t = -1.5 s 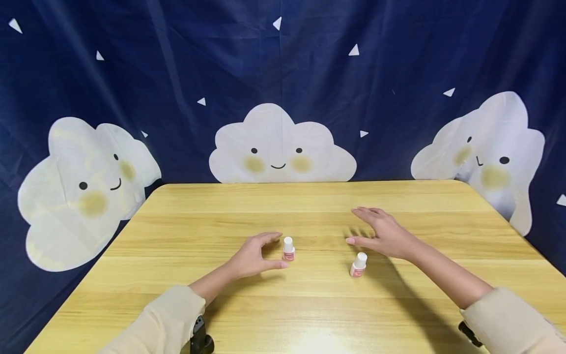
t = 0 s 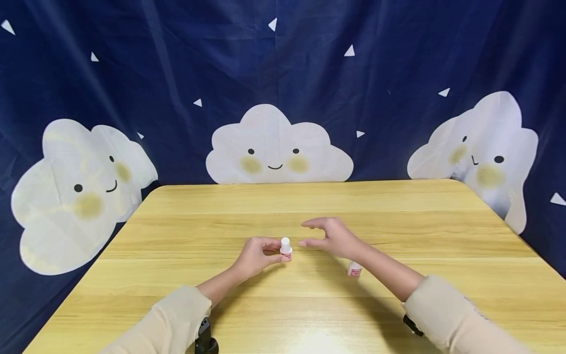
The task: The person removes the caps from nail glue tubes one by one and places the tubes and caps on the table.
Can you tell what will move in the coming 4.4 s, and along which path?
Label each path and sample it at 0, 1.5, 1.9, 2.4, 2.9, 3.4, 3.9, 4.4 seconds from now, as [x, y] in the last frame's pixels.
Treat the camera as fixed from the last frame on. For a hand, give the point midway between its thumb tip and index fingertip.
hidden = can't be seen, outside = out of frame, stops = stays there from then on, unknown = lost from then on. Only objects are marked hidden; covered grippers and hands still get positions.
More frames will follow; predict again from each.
right hand: [300, 235] [281, 245] stops

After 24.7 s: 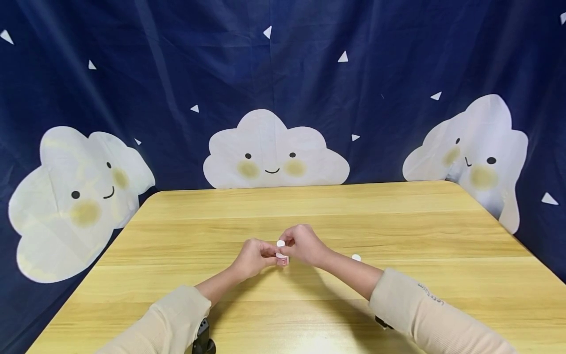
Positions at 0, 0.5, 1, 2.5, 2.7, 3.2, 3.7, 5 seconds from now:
white glue cap with brush: [280, 245] [280, 244] [280, 242] [278, 241] [280, 240] [284, 239] [289, 239] [299, 241]
right hand: [276, 251] [277, 249] [277, 249] [277, 247] [278, 246] [283, 245] [288, 244] [296, 247]

